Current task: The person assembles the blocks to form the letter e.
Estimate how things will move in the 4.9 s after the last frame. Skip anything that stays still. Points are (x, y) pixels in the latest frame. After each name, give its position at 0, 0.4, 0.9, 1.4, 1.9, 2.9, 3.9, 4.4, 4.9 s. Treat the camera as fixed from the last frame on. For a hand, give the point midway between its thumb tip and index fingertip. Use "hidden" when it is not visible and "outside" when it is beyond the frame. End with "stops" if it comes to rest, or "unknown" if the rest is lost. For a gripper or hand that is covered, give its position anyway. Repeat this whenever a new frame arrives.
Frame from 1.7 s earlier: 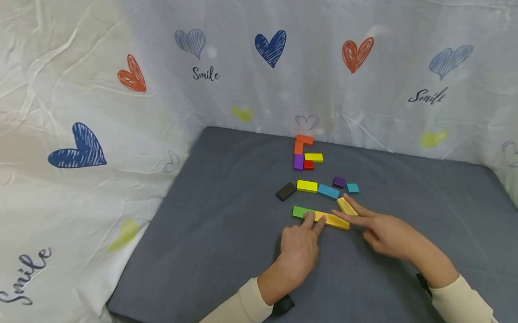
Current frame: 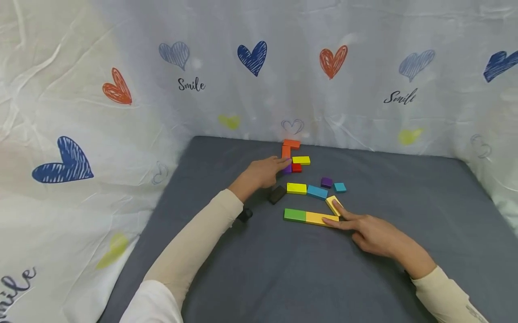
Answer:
purple rectangular block: (287, 167) (276, 167) (268, 167) (259, 174) (259, 216) (268, 221) (269, 213) stops
left hand: (281, 169) (271, 172) (265, 176) (259, 175) (258, 217) (265, 232) (266, 225) stops

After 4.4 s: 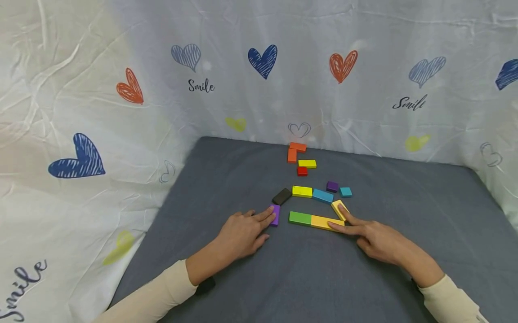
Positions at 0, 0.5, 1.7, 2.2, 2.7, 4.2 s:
small red square block: (302, 170) (302, 170) (302, 170) (306, 171) (306, 173) (290, 192)
left hand: (271, 226) (271, 223) (300, 171) (305, 173) (302, 173) (291, 194)

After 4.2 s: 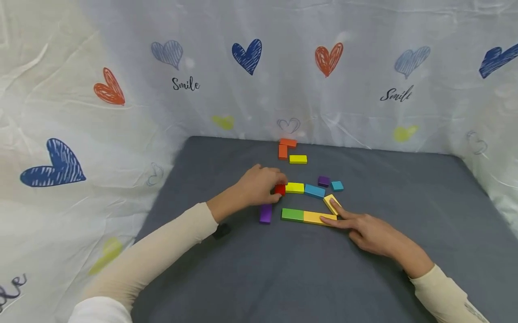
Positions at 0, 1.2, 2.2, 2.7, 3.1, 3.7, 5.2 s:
small red square block: (280, 189) (277, 212) stops
left hand: (282, 191) (278, 214) (281, 212) (286, 207) (286, 198) (287, 182) (285, 156)

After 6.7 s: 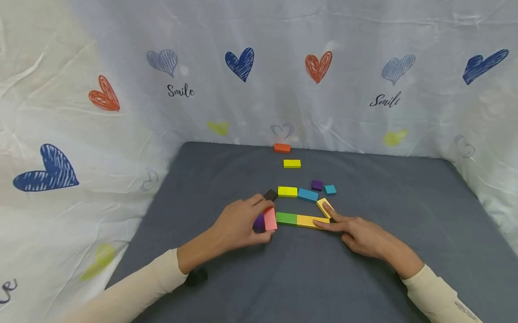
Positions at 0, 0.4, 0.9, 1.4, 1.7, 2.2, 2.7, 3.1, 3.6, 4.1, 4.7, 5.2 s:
orange rectangular block: (270, 219) (267, 260) (263, 264) (262, 255) (262, 249) (260, 243) stops
left hand: (271, 221) (268, 261) (266, 280) (266, 278) (264, 270) (264, 263) (263, 260) (263, 259) (263, 257) (262, 246) (267, 224) (273, 194)

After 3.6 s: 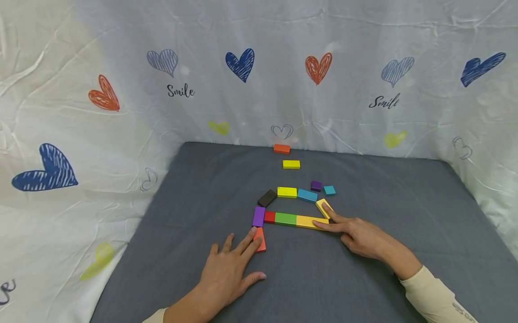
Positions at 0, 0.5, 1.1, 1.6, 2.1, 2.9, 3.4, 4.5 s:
orange rectangular block: (282, 148) (282, 148) (282, 148) (282, 148) (282, 148) (284, 149) (283, 154) (261, 167)
left hand: (262, 258) (262, 246) (267, 224) (273, 194) (268, 160) (283, 154) (281, 158) (261, 170)

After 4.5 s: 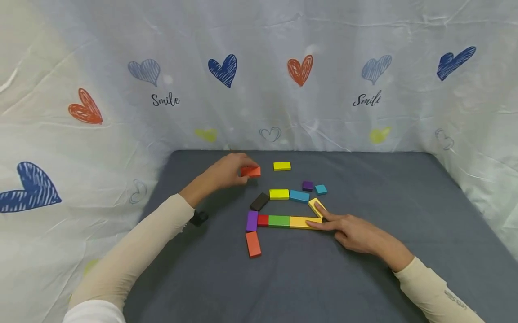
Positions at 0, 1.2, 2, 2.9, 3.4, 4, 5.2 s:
orange rectangular block: (251, 170) (269, 248) (268, 268) stops
left hand: (251, 174) (268, 250) (266, 271) (266, 270) (266, 269) (266, 269) (277, 188)

